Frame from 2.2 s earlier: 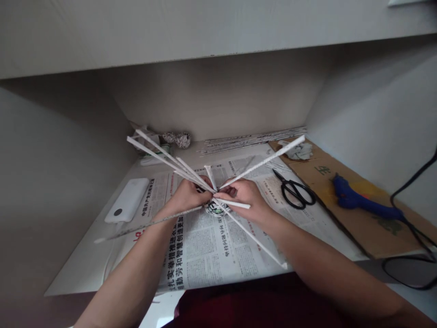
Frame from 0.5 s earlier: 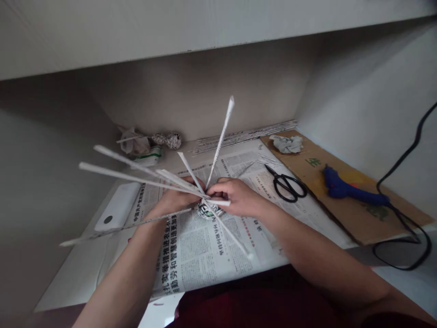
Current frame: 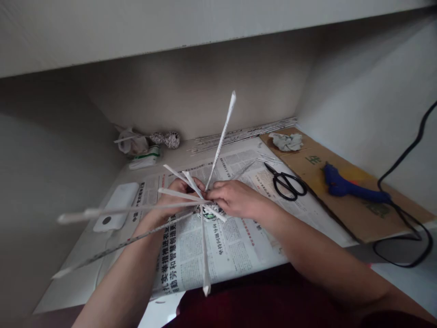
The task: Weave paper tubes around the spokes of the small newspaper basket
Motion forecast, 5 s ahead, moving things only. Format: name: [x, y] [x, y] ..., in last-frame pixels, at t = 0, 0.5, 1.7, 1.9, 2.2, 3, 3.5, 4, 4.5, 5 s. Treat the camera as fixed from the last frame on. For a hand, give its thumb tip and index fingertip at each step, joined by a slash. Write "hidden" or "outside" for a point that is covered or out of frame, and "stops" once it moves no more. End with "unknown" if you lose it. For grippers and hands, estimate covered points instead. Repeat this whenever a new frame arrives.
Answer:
small woven newspaper basket with paper tube spokes: [211, 208] [209, 210] [217, 203] stops
left hand: [207, 199]/[203, 191] [208, 201]/[206, 194] [216, 198]/[222, 197] [214, 192]/[219, 192] [217, 193]/[219, 194] [213, 191]/[219, 190] [216, 190]/[222, 190] [218, 192]/[214, 184] [216, 194]/[217, 190] [212, 193]/[215, 187]
right hand: [217, 199]/[204, 205] [206, 200]/[207, 199] [216, 179]/[220, 183] [218, 181]/[221, 184] [219, 181]/[219, 184] [219, 179]/[218, 182] [219, 177]/[219, 180] [217, 181]/[218, 186] [215, 183]/[219, 186] [214, 191]/[223, 201]

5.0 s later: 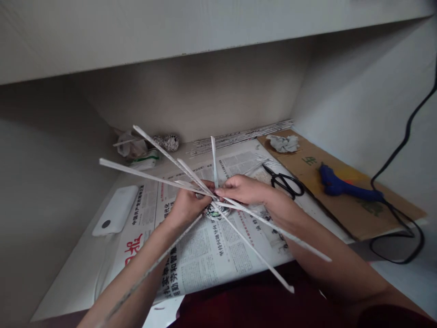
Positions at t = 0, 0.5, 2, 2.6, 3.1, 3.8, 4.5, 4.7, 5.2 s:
left hand: [211, 195]/[214, 188] [215, 196]/[215, 187] [212, 198]/[212, 198] [212, 197]/[213, 196] [210, 195]/[209, 196] [206, 192]/[209, 189] stops
right hand: [213, 193]/[222, 202] [219, 197]/[223, 197] [214, 190]/[214, 194] [217, 180]/[229, 192] [220, 191]/[221, 192] [223, 195]/[217, 197] [215, 191]/[211, 192] [212, 193]/[210, 193] [219, 196]/[214, 198]

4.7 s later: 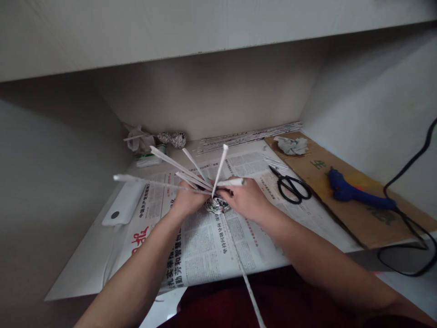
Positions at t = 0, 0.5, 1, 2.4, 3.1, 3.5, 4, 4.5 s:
left hand: [213, 191]/[215, 187] [214, 191]/[216, 188] [214, 191]/[215, 189] [217, 190]/[217, 188] [220, 194]/[225, 192] [220, 195]/[224, 194] [223, 194]/[220, 192] [222, 195]/[217, 193]
right hand: [219, 191]/[216, 192] [225, 194]/[221, 197] [219, 190]/[220, 199] [222, 186]/[223, 186] [224, 183]/[226, 183] [222, 184]/[224, 184] [222, 181]/[225, 182] [222, 193]/[222, 181]

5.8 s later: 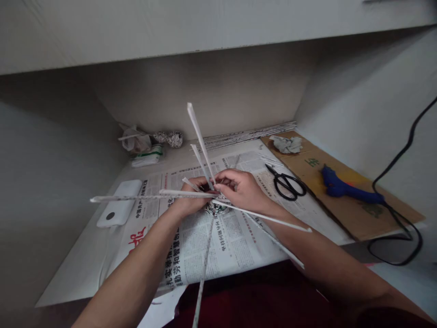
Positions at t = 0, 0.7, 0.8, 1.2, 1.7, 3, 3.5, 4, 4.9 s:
small woven newspaper basket with paper tube spokes: [216, 203] [217, 204] [217, 203] [217, 203] [216, 201] [214, 195] stops
left hand: [222, 195]/[218, 192] [220, 195]/[217, 192] [220, 195]/[216, 191] [219, 194]/[214, 191] [216, 193]/[215, 190] [208, 186]/[212, 178] [211, 184]/[214, 179] [212, 185]/[214, 177] [209, 185]/[213, 183]
right hand: [218, 185]/[213, 181] [225, 187]/[224, 188] [227, 187]/[225, 189] [227, 193]/[225, 194] [227, 192]/[223, 190] [215, 182]/[220, 187] [216, 182]/[217, 178] [209, 190]/[208, 185] [217, 188]/[208, 178]

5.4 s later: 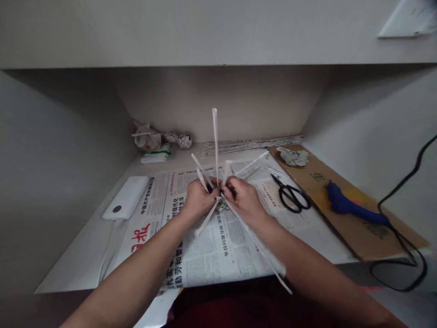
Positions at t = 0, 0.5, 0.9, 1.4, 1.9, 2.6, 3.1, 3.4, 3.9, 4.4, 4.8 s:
right hand: [225, 188]/[222, 187] [230, 182]/[228, 181] [233, 180]/[231, 180] [232, 177]/[235, 181] [230, 179]/[232, 180] [227, 188]/[225, 180] [229, 191]/[227, 189] [229, 194]/[227, 193] stops

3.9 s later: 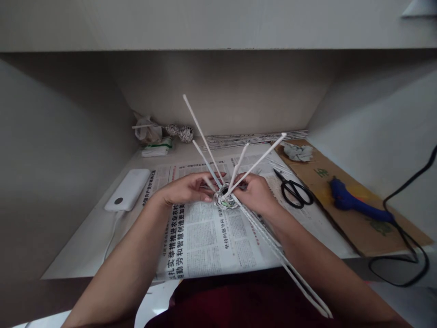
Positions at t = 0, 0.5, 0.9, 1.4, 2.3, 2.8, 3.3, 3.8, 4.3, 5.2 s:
small woven newspaper basket with paper tube spokes: [227, 196] [225, 199] [224, 201] [223, 200] [225, 196] [226, 190] [228, 187] [231, 187] [231, 189] [231, 193]
left hand: [215, 201]/[227, 178] [226, 187]/[226, 184] [227, 189]/[226, 186] [225, 189]/[222, 189] [220, 183]/[219, 183] [222, 178]/[222, 177] [223, 178]/[223, 179] [222, 179]/[224, 181] [224, 180]/[226, 182] [230, 186]/[232, 185]
right hand: [231, 187]/[229, 186] [230, 188]/[227, 188] [233, 189]/[228, 189] [235, 188]/[226, 182] [227, 187]/[228, 190] [235, 184]/[232, 184] [229, 188]/[227, 178] [237, 178]/[229, 176] [240, 171]/[231, 175] [244, 166]/[236, 174]

